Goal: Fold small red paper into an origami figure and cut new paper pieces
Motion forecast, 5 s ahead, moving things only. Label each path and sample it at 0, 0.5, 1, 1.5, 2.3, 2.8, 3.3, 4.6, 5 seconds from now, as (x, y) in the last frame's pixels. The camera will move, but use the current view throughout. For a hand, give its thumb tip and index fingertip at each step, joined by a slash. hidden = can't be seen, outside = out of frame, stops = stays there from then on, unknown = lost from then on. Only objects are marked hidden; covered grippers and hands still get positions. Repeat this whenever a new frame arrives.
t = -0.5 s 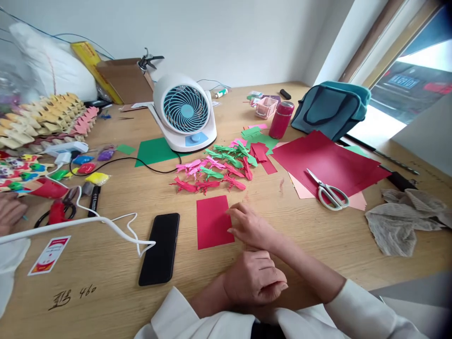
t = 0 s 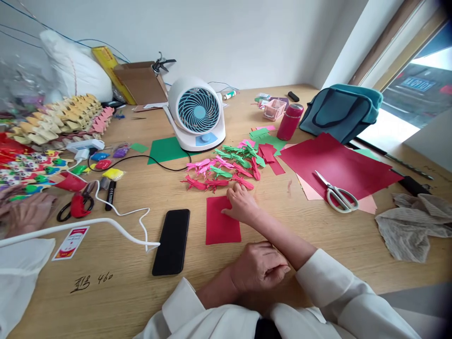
small red paper sheet: (222, 220) (225, 222) (260, 227) (267, 223) (269, 226) (279, 217) (284, 218) stops
left hand: (286, 266)/(284, 274) (282, 257)/(281, 267) (244, 215)/(241, 201) (255, 212)/(249, 223) (253, 211)/(248, 225) (244, 208)/(241, 221) (236, 207)/(235, 215) (235, 234)/(243, 236) (235, 229)/(241, 232)
right hand: (223, 212)/(228, 198) (239, 210)/(242, 211) (271, 216)/(279, 220) (278, 206)/(275, 205) (283, 204)/(275, 202) (293, 195)/(288, 198) (294, 194)/(290, 197) stops

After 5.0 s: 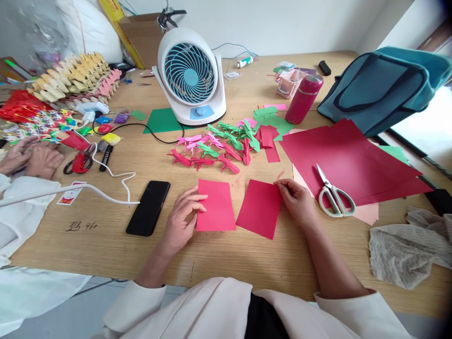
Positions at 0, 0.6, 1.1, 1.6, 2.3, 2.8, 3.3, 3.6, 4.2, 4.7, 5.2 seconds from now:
small red paper sheet: (260, 208) (260, 208) (258, 204) (259, 194) (255, 187) (261, 191) (259, 195) (259, 189) (259, 194) (257, 198) (260, 201)
small red paper sheet: (215, 205) (209, 194) (209, 197) (205, 195) stops
left hand: (199, 210)/(204, 214) (199, 193)/(195, 184) (193, 191)/(186, 174) (241, 200)/(242, 184) (237, 187)/(237, 196) (243, 195)/(242, 195) (246, 200)/(246, 199) (242, 195)/(243, 190) (245, 197)/(245, 183) (243, 199)/(248, 190) (246, 200)/(251, 192)
right hand: (279, 185)/(275, 186) (279, 185)/(275, 185) (277, 187)/(274, 183) (281, 188)/(282, 183) (274, 195)/(272, 183) (269, 198)/(266, 186) (266, 202)/(262, 195) (268, 201)/(263, 193) (265, 203)/(261, 192) (263, 207)/(260, 195) (269, 209)/(265, 197)

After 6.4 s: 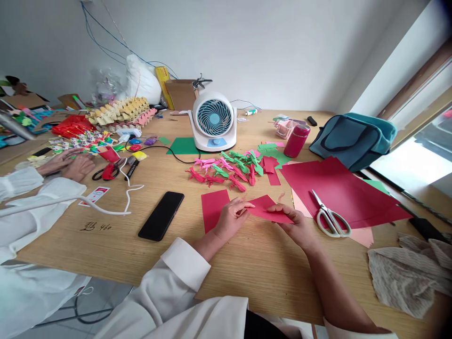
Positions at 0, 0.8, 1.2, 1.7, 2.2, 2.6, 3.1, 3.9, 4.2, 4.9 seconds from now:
small red paper sheet: (266, 210) (265, 210) (265, 210) (267, 210) (266, 209) (266, 208) (262, 208) (262, 210) (264, 206) (259, 199)
right hand: (272, 220)/(268, 211) (272, 219)/(270, 210) (272, 219)/(269, 210) (273, 220)/(270, 211) (275, 218)/(271, 211) (280, 210)/(270, 209) (285, 202)/(277, 198) (278, 207)/(275, 205) (274, 211)/(273, 202) (274, 213)/(273, 204)

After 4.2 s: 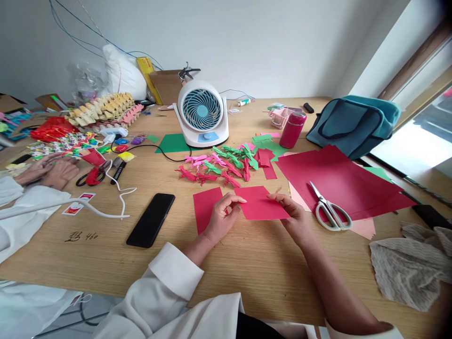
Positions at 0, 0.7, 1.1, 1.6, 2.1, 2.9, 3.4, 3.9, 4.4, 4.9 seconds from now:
small red paper sheet: (258, 204) (252, 197) (251, 199) (256, 197) (249, 201) (254, 231) (251, 226) (245, 231) stops
left hand: (241, 204)/(246, 204) (238, 206)/(244, 203) (241, 206)/(244, 202) (240, 201)/(239, 204) (229, 194)/(234, 199) (249, 214)/(246, 213) (240, 206)/(244, 209) (239, 208)/(247, 210) (235, 210)/(242, 217) (235, 211)/(243, 217)
right hand: (269, 209)/(268, 199) (268, 211)/(267, 201) (267, 211)/(266, 206) (277, 199)/(274, 205) (271, 210)/(269, 210) (263, 213)/(262, 222) (273, 207)/(263, 208) (265, 223)/(256, 221) (266, 233)/(255, 229) (269, 235)/(254, 230)

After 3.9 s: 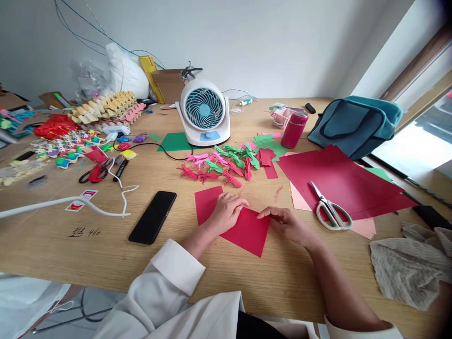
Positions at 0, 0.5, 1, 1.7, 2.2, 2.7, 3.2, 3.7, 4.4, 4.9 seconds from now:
small red paper sheet: (246, 229) (246, 230) (246, 231) (245, 229) (243, 228) (244, 227) (247, 221) stops
left hand: (240, 206)/(248, 208) (236, 208)/(243, 215) (237, 209)/(244, 216) (235, 209)/(243, 215) (239, 212)/(248, 217) (252, 215)/(249, 218) (248, 208)/(245, 212) stops
right hand: (266, 222)/(257, 219) (267, 232)/(256, 227) (270, 233)/(255, 228) (266, 238)/(256, 236) (259, 229)/(264, 231) (258, 220)/(266, 224) (262, 211)/(261, 199) (266, 210)/(266, 208) (270, 203)/(271, 207) (272, 202)/(272, 205)

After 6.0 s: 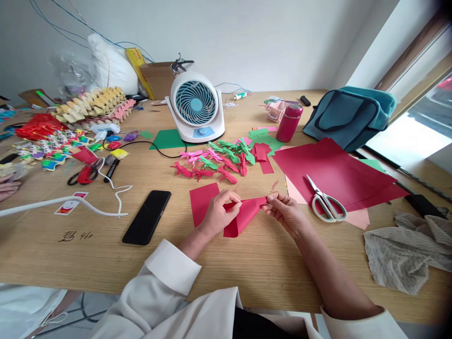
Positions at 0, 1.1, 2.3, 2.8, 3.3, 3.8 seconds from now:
small red paper sheet: (244, 215) (242, 215) (242, 217) (241, 220) (242, 231) (242, 230)
left hand: (238, 203)/(238, 205) (242, 205)/(242, 195) (246, 205)/(244, 209) (243, 206)/(240, 210) (248, 218)/(243, 219) (247, 219)/(241, 218)
right hand: (268, 197)/(268, 200) (266, 200)/(269, 198) (265, 201)/(266, 200) (265, 205)/(265, 203) (273, 221)/(269, 224) (270, 221)/(265, 224)

